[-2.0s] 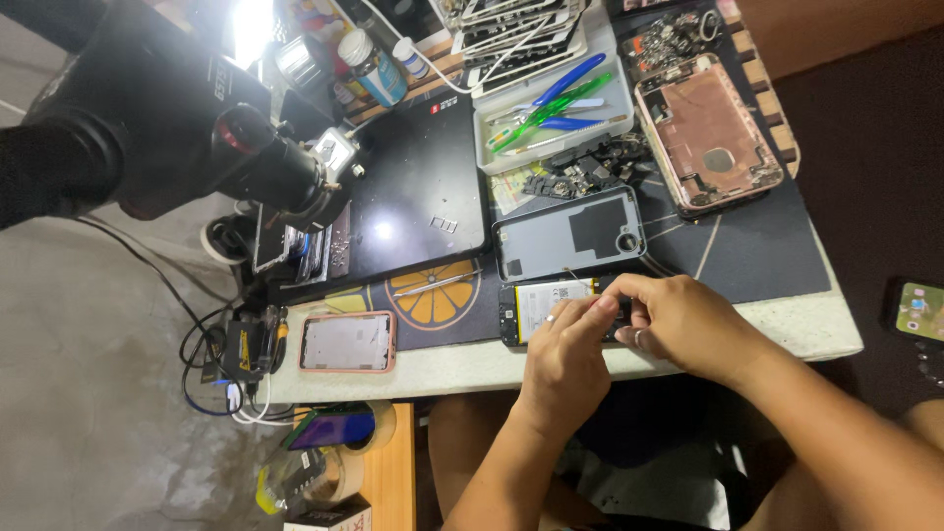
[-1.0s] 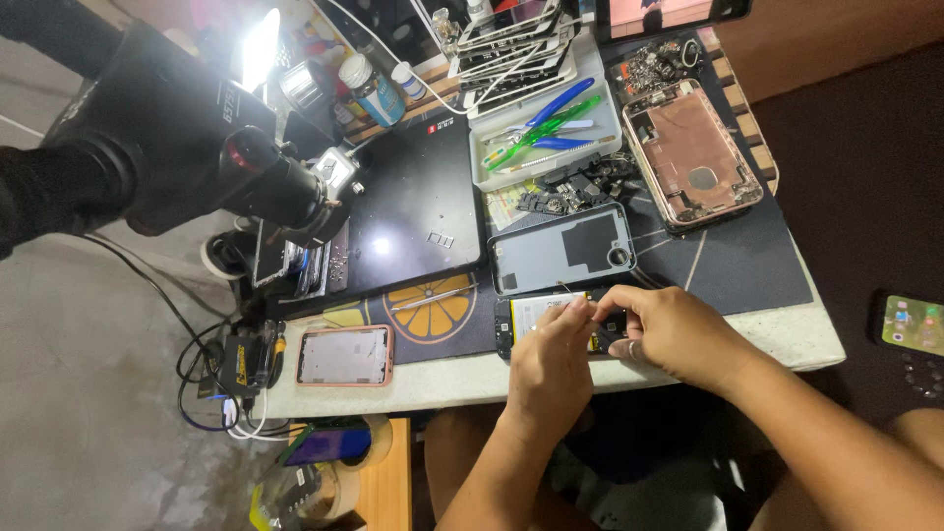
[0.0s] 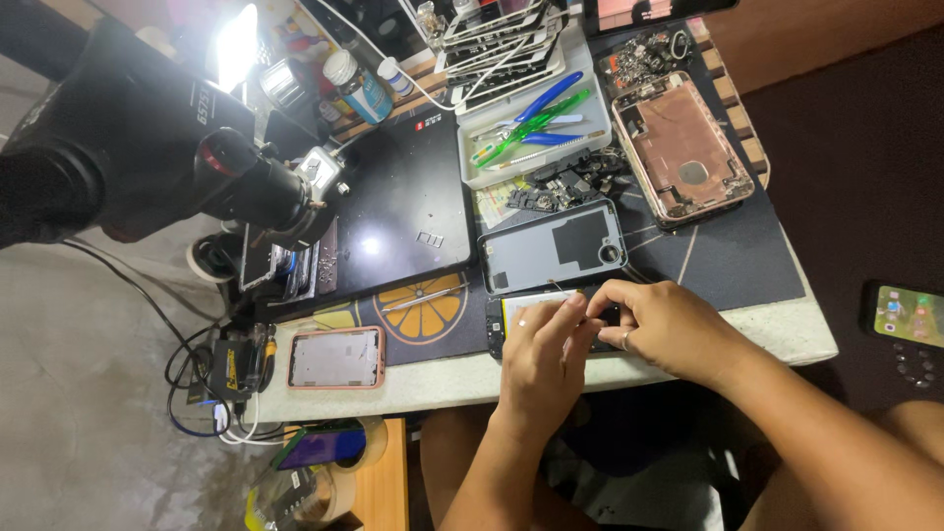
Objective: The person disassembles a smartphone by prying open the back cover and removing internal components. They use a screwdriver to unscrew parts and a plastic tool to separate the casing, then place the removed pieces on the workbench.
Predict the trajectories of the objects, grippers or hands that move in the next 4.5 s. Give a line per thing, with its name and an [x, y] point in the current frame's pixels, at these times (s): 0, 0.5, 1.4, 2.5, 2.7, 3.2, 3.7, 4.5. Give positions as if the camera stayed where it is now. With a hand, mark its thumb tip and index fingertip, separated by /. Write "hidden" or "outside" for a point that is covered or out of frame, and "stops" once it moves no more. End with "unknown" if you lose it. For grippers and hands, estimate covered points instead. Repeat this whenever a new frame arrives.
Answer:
small silver screwdriver with red cap: [581, 313] [584, 309] [573, 315] [544, 305] [546, 305] [558, 324] [564, 331] [571, 332]
left hand: [594, 320]/[580, 290] [590, 325]/[584, 296] [588, 323]/[565, 294] [557, 307]/[504, 289] [564, 304]/[509, 284] [570, 330]/[537, 312] [578, 334]/[546, 317] [582, 336]/[556, 317]
right hand: [595, 336]/[597, 317] [599, 332]/[599, 315] [598, 334]/[597, 318] [592, 320]/[605, 318] [588, 325]/[602, 323] [610, 341]/[606, 323] [608, 351]/[594, 335] [612, 349]/[592, 334]

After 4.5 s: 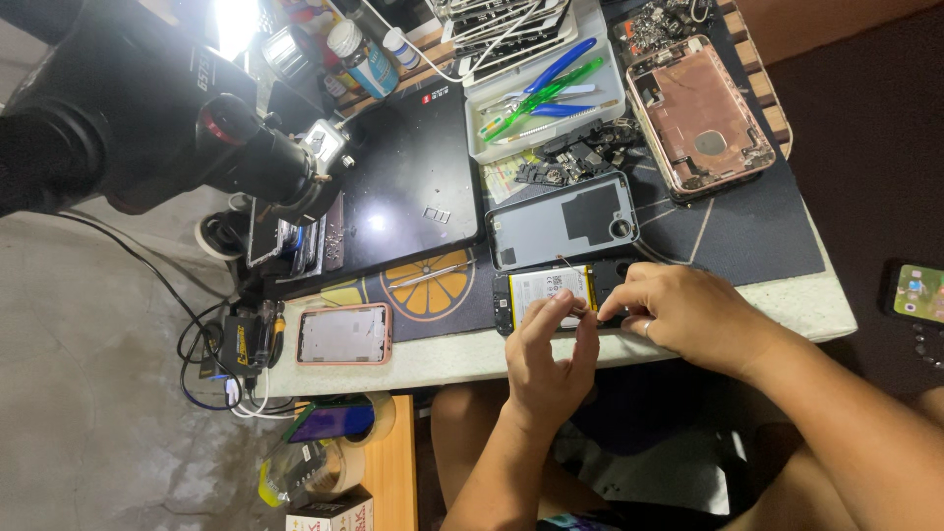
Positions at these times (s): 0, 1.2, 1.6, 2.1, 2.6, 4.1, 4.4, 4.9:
small silver screwdriver with red cap: [580, 308] [596, 318] [587, 323] [598, 324] [590, 326] [549, 306] [550, 304] [524, 306]
left hand: [590, 313]/[565, 292] [603, 318]/[583, 303] [593, 324]/[570, 310] [599, 336]/[584, 322] [599, 329]/[578, 307] [563, 313]/[511, 290] [560, 314]/[508, 296] [536, 314]/[478, 298]
right hand: [622, 327]/[601, 312] [620, 331]/[602, 315] [627, 332]/[602, 317] [623, 330]/[607, 316] [615, 333]/[613, 315] [603, 331]/[606, 317] [617, 329]/[614, 325] [609, 332]/[613, 317]

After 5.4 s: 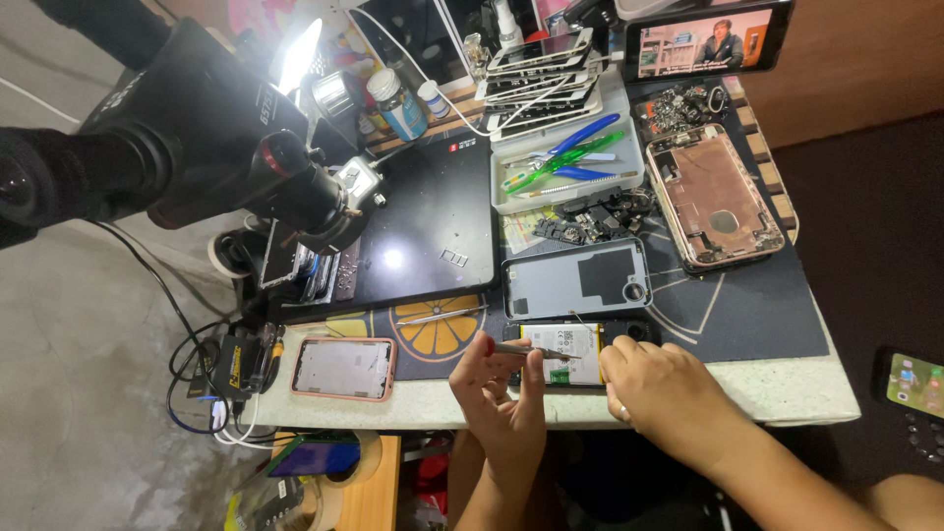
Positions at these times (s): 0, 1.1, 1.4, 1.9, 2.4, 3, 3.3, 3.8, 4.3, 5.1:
small silver screwdriver with red cap: [531, 351] [558, 347] [562, 352] [620, 371] [626, 371] [635, 375] stops
left hand: [534, 359]/[485, 337] [568, 352]/[512, 326] [575, 360]/[522, 334] [629, 376]/[604, 355] [630, 376]/[611, 355] [637, 380]/[625, 363] [635, 374]/[620, 361] [634, 378]/[624, 360] stops
right hand: [611, 388]/[613, 369] [598, 364]/[610, 360] [639, 356]/[636, 338] [650, 381]/[644, 360] [649, 379]/[640, 367] [650, 379]/[643, 369] [645, 382]/[642, 360] [647, 380]/[641, 363] stops

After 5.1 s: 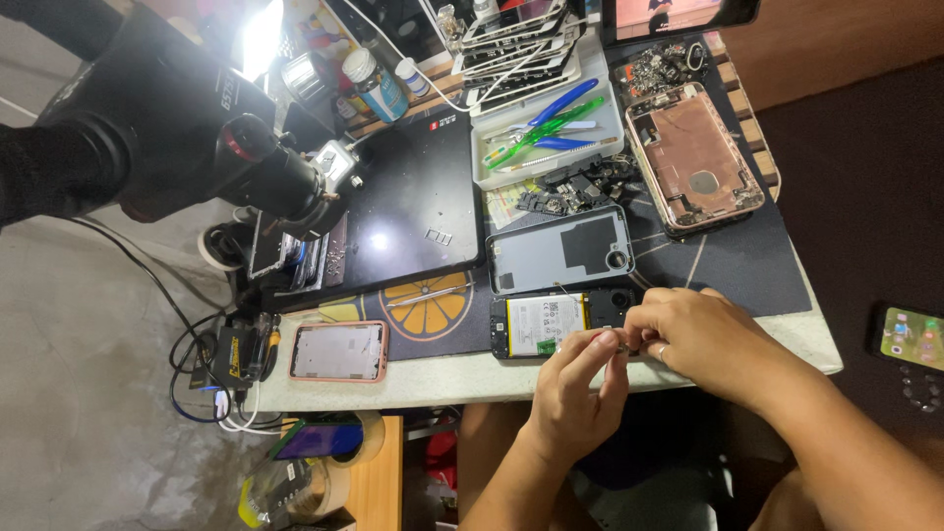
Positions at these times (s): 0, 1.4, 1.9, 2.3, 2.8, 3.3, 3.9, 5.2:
left hand: [620, 352]/[609, 334] [614, 352]/[602, 334] [616, 354]/[606, 334] [623, 358]/[620, 338] [622, 358]/[620, 339] [637, 352]/[627, 327] [638, 350]/[622, 325] [628, 347]/[608, 322]

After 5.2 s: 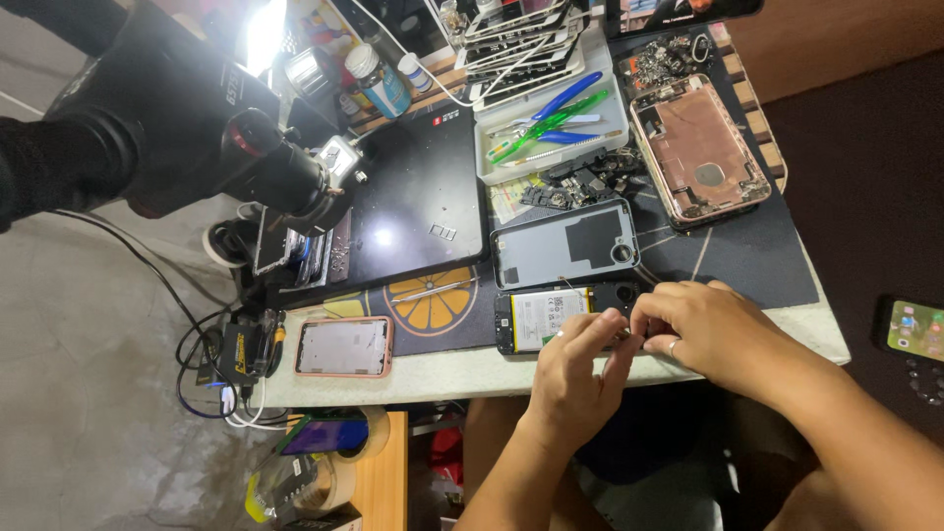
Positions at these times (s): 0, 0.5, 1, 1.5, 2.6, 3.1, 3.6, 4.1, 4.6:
small silver screwdriver with red cap: [619, 330] [603, 329] [592, 329] [596, 314] [631, 317] [652, 313] stops
left hand: [633, 338]/[612, 313] [622, 332]/[580, 313] [612, 323]/[562, 306] [609, 321]/[571, 300] [636, 322]/[619, 302] [637, 327]/[648, 299] [656, 323]/[650, 294] stops
right hand: [640, 350]/[641, 329] [635, 354]/[638, 326] [621, 344]/[642, 327] [643, 327]/[648, 304] [642, 326]/[641, 318] [647, 327]/[645, 312] [646, 324]/[644, 309] stops

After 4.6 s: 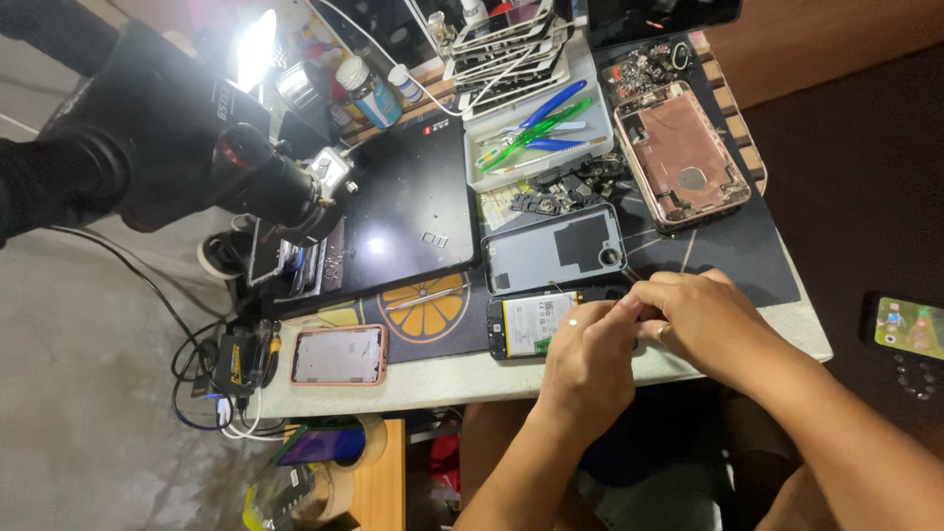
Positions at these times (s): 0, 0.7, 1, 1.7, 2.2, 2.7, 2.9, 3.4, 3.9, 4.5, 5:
small silver screwdriver with red cap: [636, 313] [634, 312] [637, 312] [624, 313] [612, 308] [598, 309] [586, 307] [559, 303] [480, 319] [459, 316] [460, 321]
left hand: [636, 325]/[628, 296] [640, 324]/[625, 293] [645, 324]/[630, 288] [632, 327]/[617, 290] [627, 316]/[604, 288] [616, 316]/[576, 290] [606, 312]/[565, 291] [585, 308]/[532, 286] [472, 317]/[427, 299] [441, 323]/[416, 322] [446, 323]/[423, 319]
right hand: [631, 334]/[630, 310] [639, 333]/[637, 311] [638, 332]/[632, 306] [630, 334]/[630, 312] [629, 335]/[627, 315] [625, 334]/[631, 319] [624, 329]/[632, 317] [620, 332]/[639, 320] [617, 357]/[615, 279] [619, 360]/[615, 287] [621, 367]/[597, 322]

